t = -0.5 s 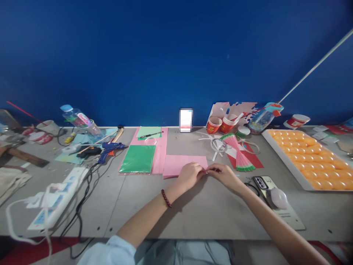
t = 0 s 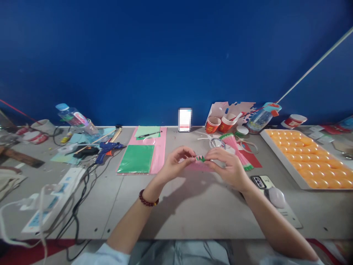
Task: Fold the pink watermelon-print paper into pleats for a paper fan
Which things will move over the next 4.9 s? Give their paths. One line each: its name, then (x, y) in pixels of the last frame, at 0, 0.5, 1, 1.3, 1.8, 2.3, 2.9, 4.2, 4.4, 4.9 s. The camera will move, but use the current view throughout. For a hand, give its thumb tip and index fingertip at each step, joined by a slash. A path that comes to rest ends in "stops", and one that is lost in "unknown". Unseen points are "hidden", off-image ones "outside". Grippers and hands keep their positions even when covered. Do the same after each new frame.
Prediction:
pink watermelon-print paper: (195, 163) (192, 158) (191, 172) (193, 176) (191, 174) (190, 174) (189, 171) (201, 151) (201, 151) (201, 154)
left hand: (196, 159)/(194, 156) (191, 148)/(196, 145) (196, 152)/(197, 149) (197, 151)/(196, 150) (195, 149)/(194, 150) (197, 151)/(198, 153) (195, 152)/(197, 153) (176, 147)/(178, 134) (176, 144)/(179, 134) (184, 150)/(187, 148)
right hand: (206, 161)/(204, 163) (203, 151)/(199, 151) (202, 149)/(202, 145) (201, 148)/(199, 147) (201, 148)/(197, 149) (201, 147)/(199, 150) (199, 152)/(197, 144) (229, 125)/(231, 127) (229, 126)/(229, 128) (227, 131)/(228, 131)

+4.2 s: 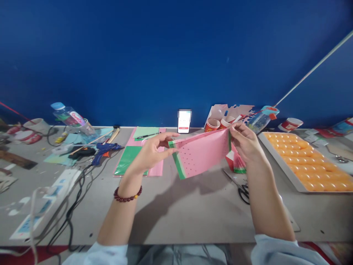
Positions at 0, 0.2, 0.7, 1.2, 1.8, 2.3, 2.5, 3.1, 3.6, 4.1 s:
pink watermelon-print paper: (201, 153) (201, 153) (202, 157) (198, 156) (201, 171) (193, 177) (193, 170) (195, 169) (193, 173) (200, 193)
left hand: (177, 149)/(179, 136) (177, 146)/(179, 137) (184, 152)/(187, 150) (176, 141)/(175, 135) (193, 153)/(190, 133) (192, 154)/(191, 139) (189, 156)/(190, 152) (187, 155)/(192, 155) (187, 160)/(197, 154) (186, 159)/(195, 149)
right hand: (230, 128)/(231, 129) (230, 128)/(230, 130) (227, 134)/(229, 133) (228, 138)/(226, 137) (199, 155)/(196, 158) (194, 155)/(193, 158) (197, 151)/(193, 150) (196, 156)/(196, 158) (200, 149)/(200, 153) (200, 149)/(201, 153)

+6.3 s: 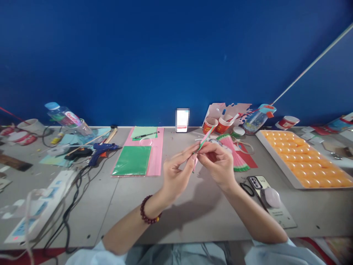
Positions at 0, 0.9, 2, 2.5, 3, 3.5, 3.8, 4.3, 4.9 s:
pink watermelon-print paper: (200, 149) (211, 144) (201, 152) (185, 142) (182, 163) (185, 161) (184, 158) stops
left hand: (195, 157)/(201, 148) (194, 158)/(202, 149) (195, 156)/(199, 153) (170, 136)/(171, 140) (166, 166)/(165, 165) (167, 170)/(171, 171) (168, 165)/(172, 167) (171, 161)/(173, 164) (169, 161)/(170, 164)
right hand: (198, 154)/(201, 154) (207, 151)/(201, 150) (205, 152)/(200, 152) (183, 165)/(183, 157) (192, 173)/(194, 166) (203, 167)/(201, 169) (202, 169)/(200, 166) (205, 162)/(203, 165) (204, 163)/(204, 164)

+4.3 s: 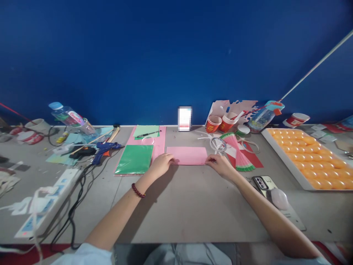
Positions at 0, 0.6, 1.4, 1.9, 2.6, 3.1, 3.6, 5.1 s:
left hand: (173, 160)/(176, 164) (171, 160)/(172, 163) (173, 170)/(179, 167) (177, 178)/(182, 165) (180, 177)/(185, 164) (183, 178)/(187, 166) (183, 178)/(190, 166) (166, 167)/(171, 167)
right hand: (208, 162)/(206, 164) (207, 162)/(207, 163) (207, 166)/(204, 169) (204, 175)/(198, 164) (202, 176)/(198, 166) (200, 176)/(194, 164) (196, 175)/(190, 164) (198, 173)/(195, 163)

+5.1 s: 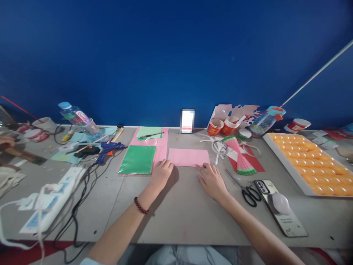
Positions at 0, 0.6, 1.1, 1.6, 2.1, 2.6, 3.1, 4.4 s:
pink watermelon-print paper: (189, 158) (189, 157) (189, 159) (191, 160) (194, 178) (193, 178) (193, 179) (192, 184)
left hand: (168, 167)/(173, 168) (170, 167)/(175, 165) (172, 167)/(177, 164) (173, 166)/(178, 163) (174, 165)/(175, 166) (173, 170)/(177, 171) (176, 170)/(179, 171) (177, 172)/(177, 175)
right hand: (199, 175)/(197, 165) (207, 166)/(202, 164) (208, 165)/(204, 165) (209, 165)/(205, 162) (210, 166)/(208, 165) stops

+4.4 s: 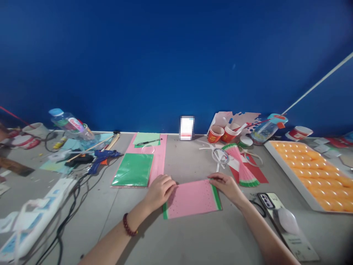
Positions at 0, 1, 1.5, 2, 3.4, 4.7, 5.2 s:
pink watermelon-print paper: (192, 198) (189, 215) (192, 210) (190, 193) (196, 196) (200, 196) (192, 192)
left hand: (175, 185)/(176, 188) (186, 195)/(185, 198) (208, 185)/(208, 186) (195, 166)/(197, 164) (199, 167)/(201, 164) (198, 169)/(204, 169) (198, 169)/(200, 168)
right hand: (210, 180)/(208, 178) (205, 186)/(205, 187) (208, 185)/(208, 181) (203, 157)/(200, 159) (203, 169)/(204, 165) (203, 166)/(203, 165) (204, 171)/(205, 169)

